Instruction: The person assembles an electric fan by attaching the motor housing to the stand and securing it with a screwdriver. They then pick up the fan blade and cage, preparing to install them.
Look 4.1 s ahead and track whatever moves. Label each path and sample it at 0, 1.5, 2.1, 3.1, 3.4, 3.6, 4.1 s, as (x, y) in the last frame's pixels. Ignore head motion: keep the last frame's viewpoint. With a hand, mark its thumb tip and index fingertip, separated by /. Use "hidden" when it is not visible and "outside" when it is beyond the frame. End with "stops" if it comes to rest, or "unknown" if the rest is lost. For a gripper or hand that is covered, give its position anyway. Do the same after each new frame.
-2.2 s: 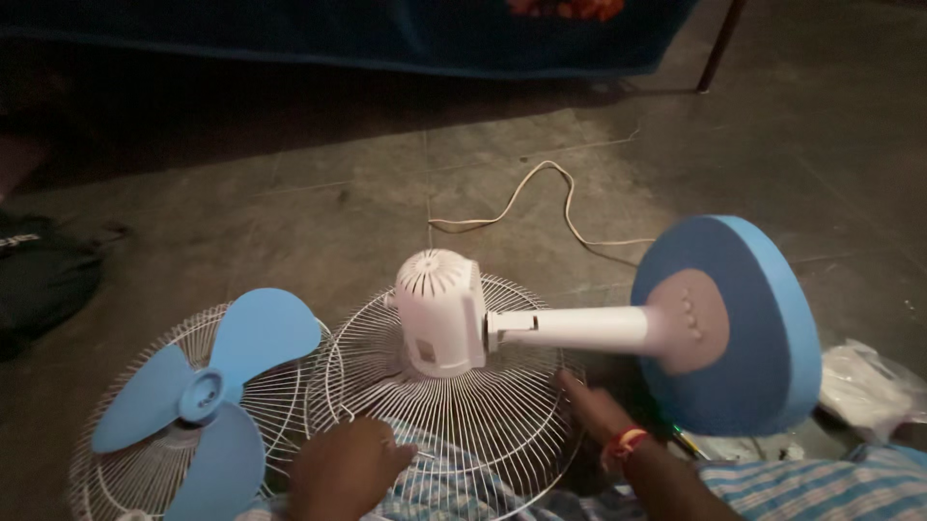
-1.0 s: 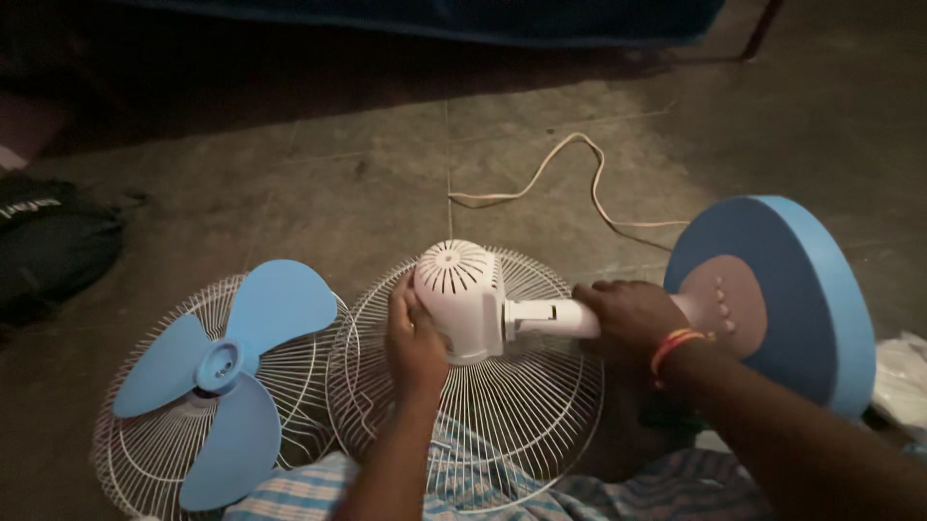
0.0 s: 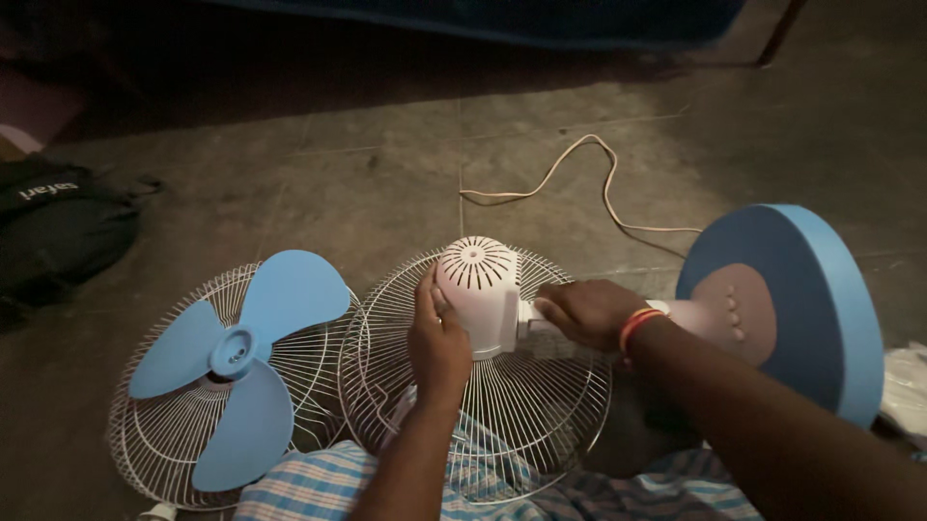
white table fan with blue base: (601, 320) (626, 319) (623, 326) (621, 324) (621, 322) (619, 322) (615, 332)
left hand: (441, 287)/(437, 258) (557, 350)/(543, 347) (552, 349)/(548, 352) (550, 354)/(532, 345) (546, 350)/(548, 352) (541, 350)/(532, 341) (547, 356)/(528, 341)
right hand: (542, 306)/(549, 306) (545, 296)/(553, 304) (541, 298)/(551, 307) (543, 298)/(549, 305) (538, 310)/(546, 303) (548, 348)/(527, 284) (531, 302)/(546, 311)

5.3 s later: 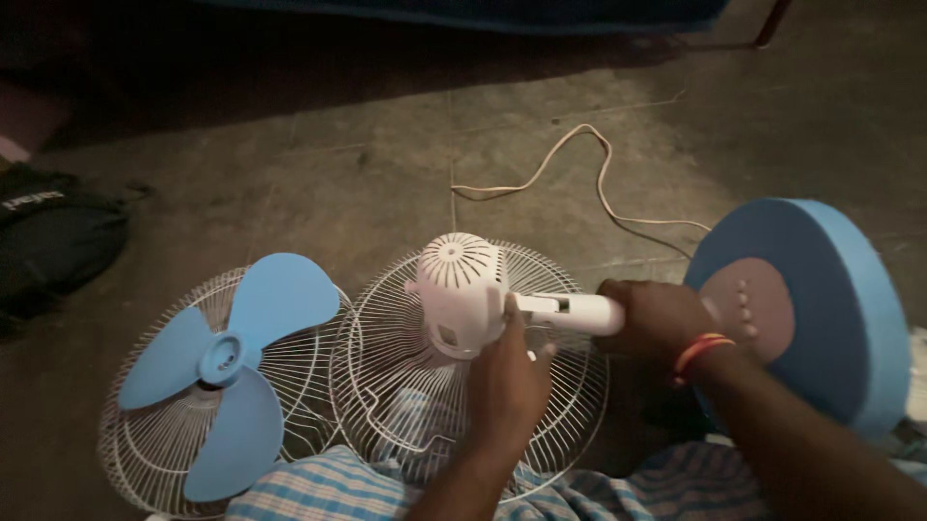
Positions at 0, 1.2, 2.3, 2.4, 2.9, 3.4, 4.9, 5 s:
white table fan with blue base: (597, 314) (591, 316) (583, 312) (582, 309) (595, 327) (601, 324) (612, 328) (613, 329)
bolt with white knob: (530, 356) (515, 352) hidden hidden hidden (529, 376) (540, 352) (542, 351)
left hand: (553, 348)/(506, 296) (538, 322)/(501, 288) (419, 268)/(429, 259) (418, 268)/(429, 260) (390, 302)/(410, 299) (514, 367)/(530, 371) (552, 359)/(536, 336) (549, 359)/(537, 338)
right hand: (597, 344)/(601, 306) (584, 342)/(578, 308) (582, 340)/(568, 307) (572, 338)/(567, 309) (538, 304)/(559, 318) stops

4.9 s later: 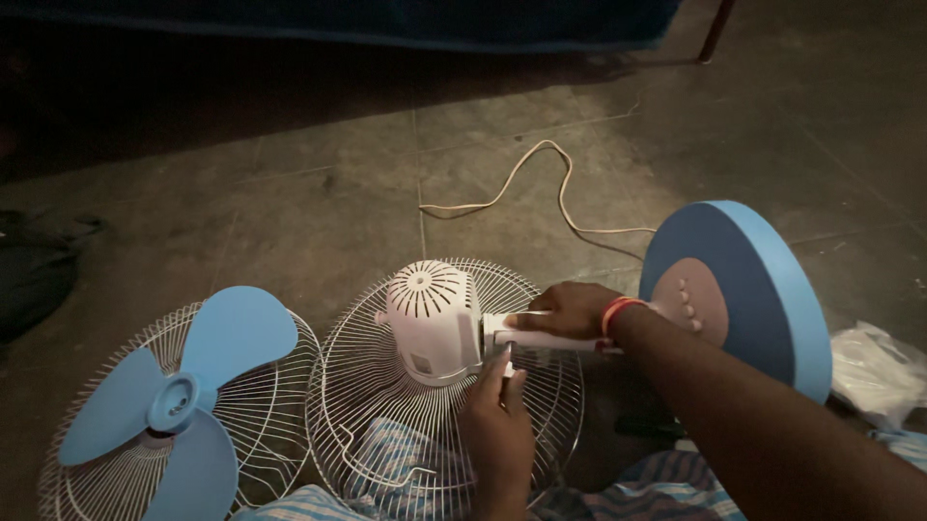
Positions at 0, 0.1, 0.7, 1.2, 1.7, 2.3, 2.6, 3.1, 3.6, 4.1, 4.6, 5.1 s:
white table fan with blue base: (577, 339) (578, 339) (558, 327) (587, 321) (589, 319) (583, 317) (583, 319) (581, 318) (577, 324) (577, 317) stops
bolt with white knob: (508, 366) (510, 366) (519, 373) (544, 361) (550, 353) (522, 356) (523, 349) (555, 325) hidden hidden hidden hidden
left hand: (519, 373)/(504, 350) (517, 373)/(505, 352) (523, 390)/(511, 370) (546, 356)/(541, 349) (485, 342)/(490, 323) (485, 344)/(489, 321) (489, 341)/(490, 319) (491, 331)/(488, 312) (495, 331)/(488, 312) (507, 316)/(492, 291) (487, 313)/(485, 303) (491, 304)/(491, 301)
right hand: (511, 321)/(534, 329) (510, 320)/(532, 328) (555, 332)/(557, 330) (553, 343)/(536, 363) (549, 359)/(534, 363) (505, 374)/(513, 364) (507, 365)/(512, 362) (549, 343)/(548, 335) (557, 320)/(553, 297) (547, 342)/(537, 296) (555, 355)/(536, 298) (558, 339)/(537, 294)

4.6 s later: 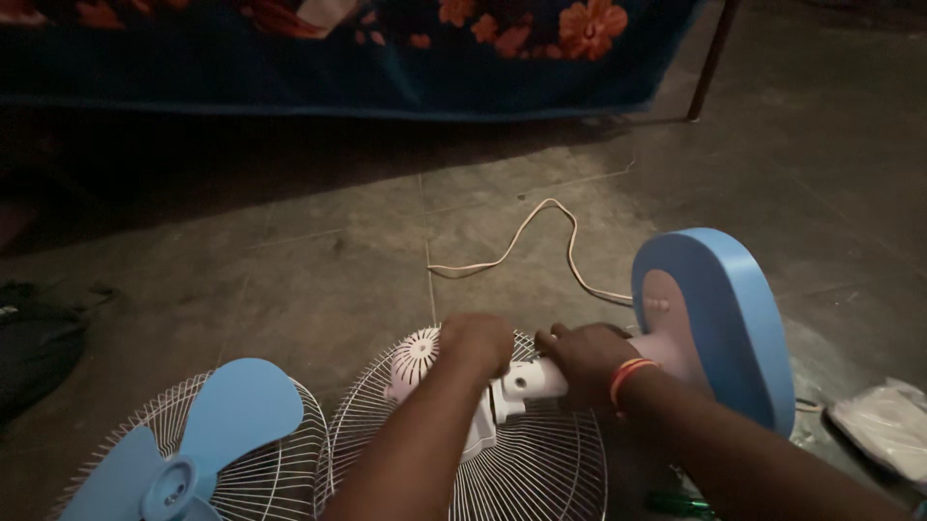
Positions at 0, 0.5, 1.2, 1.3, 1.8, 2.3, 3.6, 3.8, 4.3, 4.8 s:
white table fan with blue base: (587, 369) (581, 363) (582, 365) (584, 369) (586, 364) (587, 366) (584, 361) (585, 356) (574, 381) (568, 370)
bolt with white knob: hidden hidden hidden hidden (539, 404) (528, 406) (517, 387) (501, 390) stops
left hand: (491, 365)/(489, 353) (495, 354)/(495, 350) (514, 379)/(494, 347) (512, 380)/(492, 348) (506, 377)/(489, 356) (509, 376)/(491, 345) (499, 375)/(491, 357) (503, 365)/(495, 345) (499, 333)/(471, 319) (424, 350)/(398, 337)
right hand: (565, 407)/(540, 346) (567, 388)/(541, 340) (547, 396)/(549, 343) (540, 396)/(551, 341) (554, 399)/(546, 383) (521, 415)/(528, 391) (513, 385)/(532, 387) (525, 397)/(537, 325) (573, 398)/(575, 352) (574, 394)/(562, 346)

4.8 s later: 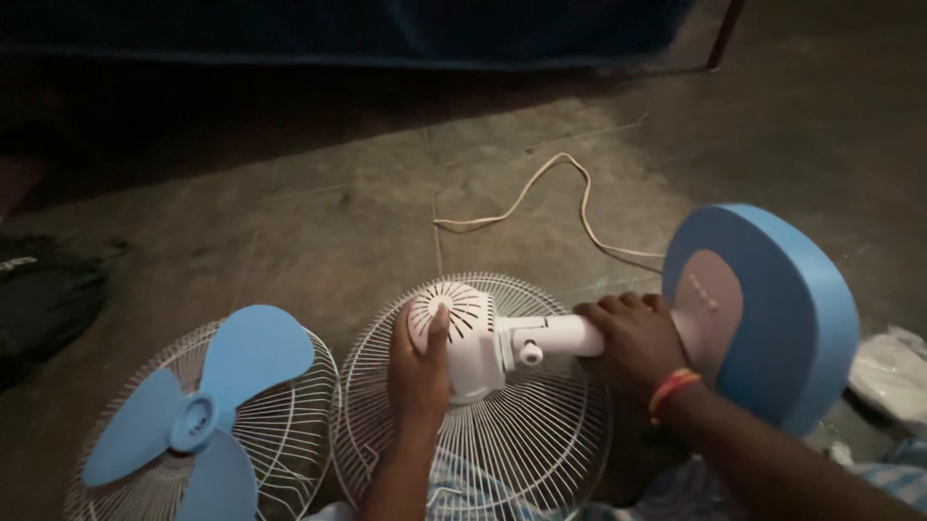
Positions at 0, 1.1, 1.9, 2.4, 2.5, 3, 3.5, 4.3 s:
left hand: (442, 310)/(415, 299) (284, 405)/(282, 400) (203, 416)/(205, 413) (171, 404)/(165, 409) (188, 371)/(183, 373) (503, 370)/(504, 364) (524, 358)/(531, 357) (514, 348)/(529, 349)
right hand: (585, 357)/(575, 312) (349, 414)/(346, 391) (250, 435)/(264, 420) (381, 394)/(387, 377) (426, 385)/(433, 369) (519, 371)/(505, 357) (545, 346)/(547, 342) (516, 309)/(521, 310)

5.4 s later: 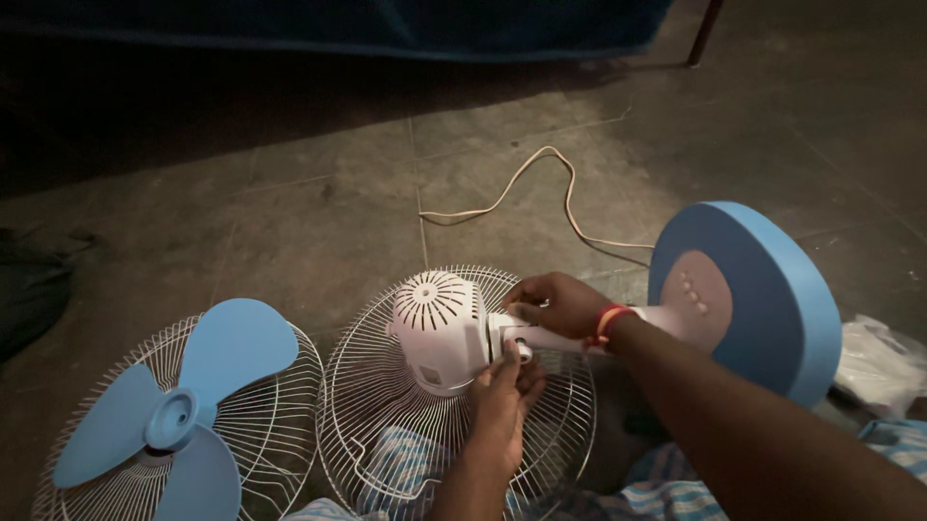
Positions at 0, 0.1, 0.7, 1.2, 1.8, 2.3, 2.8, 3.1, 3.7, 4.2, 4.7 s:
white table fan with blue base: (579, 336) (576, 336) (605, 335) (608, 336) (613, 329) (589, 333) stops
green-handled screwdriver: (645, 426) (645, 426) (645, 426) hidden hidden (732, 440) (655, 397) (652, 372) (552, 447) (550, 432) (561, 402)
left hand: (509, 344)/(524, 355) (511, 342)/(527, 358) (539, 349)/(519, 309) (519, 343)/(513, 324) (516, 349)/(494, 322) (517, 348)/(495, 318) (512, 347)/(490, 325) (519, 350)/(500, 325) (523, 353)/(499, 329) stops
right hand: (514, 311)/(507, 304) (512, 312)/(510, 307) (523, 316)/(518, 288) (525, 292)/(535, 283) (549, 334)/(560, 325) (611, 440)/(601, 428) (669, 380)/(658, 382) (692, 409)/(684, 393) (563, 471)/(569, 444) (560, 466)/(563, 428) (582, 481)/(562, 412)

